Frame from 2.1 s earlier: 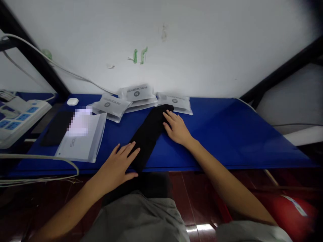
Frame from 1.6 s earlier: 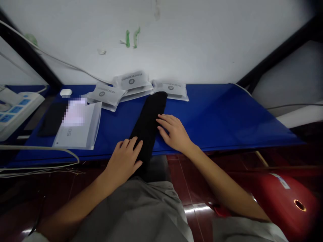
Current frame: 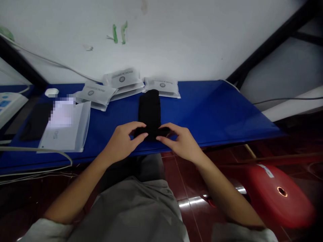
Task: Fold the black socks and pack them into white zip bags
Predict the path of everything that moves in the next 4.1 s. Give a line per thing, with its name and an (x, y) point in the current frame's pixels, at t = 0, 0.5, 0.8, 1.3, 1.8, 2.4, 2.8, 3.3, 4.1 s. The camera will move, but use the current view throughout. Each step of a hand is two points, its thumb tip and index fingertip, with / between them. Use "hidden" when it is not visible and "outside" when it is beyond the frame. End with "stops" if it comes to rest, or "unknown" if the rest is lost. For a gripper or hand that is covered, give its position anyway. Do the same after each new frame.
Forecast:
black sock: (150, 118) (151, 114) (150, 111) (150, 108) (150, 112) (151, 118) (151, 115) (148, 114) (145, 114)
left hand: (146, 134)/(147, 128) (144, 116)/(146, 109) (144, 134)/(149, 122) (144, 129)/(147, 120) (143, 136)/(148, 126) (146, 124)/(144, 117) (143, 105)/(139, 95) (144, 119)/(145, 116) (123, 123)/(126, 121)
right hand: (157, 137)/(157, 131) (159, 119)/(160, 110) (150, 136)/(148, 121) (154, 131)/(148, 117) (158, 134)/(151, 125) (156, 122)/(158, 123) (156, 101)/(158, 98) (153, 116)/(150, 110) (142, 113)/(141, 104)

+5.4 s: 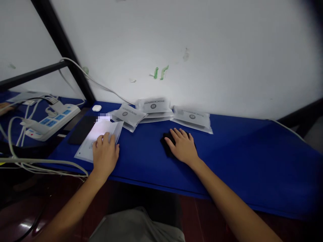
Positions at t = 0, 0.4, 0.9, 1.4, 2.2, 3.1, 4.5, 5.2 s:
black sock: (170, 143) (169, 143) (170, 144) (169, 144) (169, 144) (170, 145) (169, 166) (166, 166)
frosted white zip bag: (98, 140) (91, 138) (88, 138) (83, 137) (80, 137) (93, 137) (156, 131) (156, 133)
left hand: (117, 142)/(116, 135) (107, 141)/(106, 139) (105, 142)/(101, 139) (101, 140)/(98, 139) (94, 147)/(92, 146) (96, 145)/(98, 143) (150, 139)/(150, 141) (152, 144)/(151, 145)
right hand: (166, 137)/(170, 129) (167, 138)/(170, 130) (166, 138)/(170, 131) (167, 139)/(170, 131) (167, 139)/(170, 132) (167, 139)/(170, 132) (172, 169)/(172, 154) (168, 168)/(165, 157)

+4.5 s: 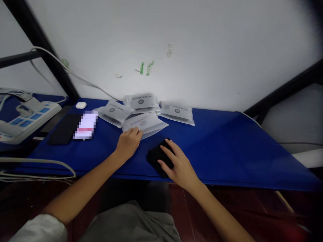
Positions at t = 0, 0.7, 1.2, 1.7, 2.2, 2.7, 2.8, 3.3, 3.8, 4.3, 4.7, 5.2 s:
black sock: (158, 157) (155, 157) (151, 156) (150, 160) (150, 165) (148, 177) (147, 177) (146, 174) (146, 158) (147, 155) (148, 148) (145, 143)
left hand: (139, 134)/(140, 135) (141, 138)/(140, 139) (137, 137)/(138, 137) (136, 140)/(141, 135) (137, 139)/(138, 139) (137, 139)/(137, 141) (136, 139)/(137, 141) (137, 138)/(141, 136) (141, 140)/(140, 141) (143, 139)/(140, 141) (135, 139)/(141, 136) (135, 139)/(136, 138)
right hand: (160, 160)/(160, 146) (157, 159)/(154, 149) (152, 160)/(153, 148) (149, 171)/(150, 152) (149, 186)/(148, 156) (161, 186)/(144, 171) (159, 181)/(144, 171) (154, 177)/(143, 172) (153, 160)/(143, 158) (150, 154)/(143, 151) (153, 145)/(146, 139) (151, 139)/(144, 133)

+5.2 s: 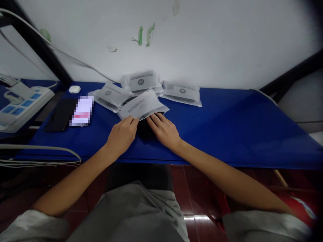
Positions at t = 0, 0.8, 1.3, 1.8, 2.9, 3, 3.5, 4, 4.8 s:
black sock: (146, 127) (137, 123) (141, 121) (140, 115) (144, 121) (144, 121) (143, 121) (144, 124) hidden
frosted white zip bag: (143, 106) (131, 112) (143, 109) (143, 108) (144, 114) (144, 114) (140, 116) (141, 119) (141, 119)
left hand: (135, 123)/(137, 122) (140, 129)/(145, 124) (134, 125)/(140, 122) (129, 126)/(135, 124) (126, 128)/(130, 127) (126, 128)/(131, 126) (121, 118)/(129, 118) (124, 121)/(128, 121) (124, 118)/(131, 119)
right hand: (153, 123)/(145, 117) (139, 120)/(131, 116) (142, 118)/(134, 116) (138, 112)/(136, 105) (154, 132)/(155, 120) (153, 132)/(153, 121) (153, 123)/(152, 120) (155, 121)/(154, 122) (151, 121)/(148, 120)

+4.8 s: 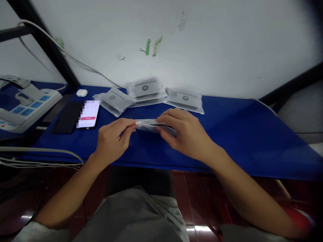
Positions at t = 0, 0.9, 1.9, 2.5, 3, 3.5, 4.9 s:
frosted white zip bag: (149, 125) (142, 123) (146, 122) (148, 122) (150, 118) (149, 115) (148, 119)
left hand: (133, 124)/(139, 125) (138, 128)/(144, 132) (143, 129)/(148, 130) (136, 130)/(141, 131) (132, 125)/(135, 127) (127, 122)/(130, 124) (139, 126)/(135, 114)
right hand: (158, 127)/(155, 125) (146, 129)/(145, 132) (152, 131)/(152, 132) (157, 133)/(156, 133) (165, 128)/(163, 129) (173, 125)/(172, 126) (165, 126)/(164, 118)

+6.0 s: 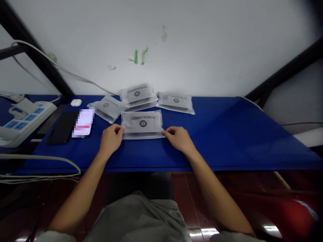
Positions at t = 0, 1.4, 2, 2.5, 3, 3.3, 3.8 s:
frosted white zip bag: (143, 124) (181, 95) (180, 95) stops
left hand: (123, 128)/(123, 131) (162, 92)/(162, 95) (165, 93)/(163, 95) (164, 102)/(161, 101) (141, 126)/(139, 119) (140, 126)/(139, 120) (127, 131)/(129, 128)
right hand: (164, 131)/(165, 136) (204, 103)/(203, 107) (199, 102)/(197, 106) (195, 99)/(195, 94) (152, 128)/(150, 121) (153, 128)/(151, 121) (148, 126)/(145, 122)

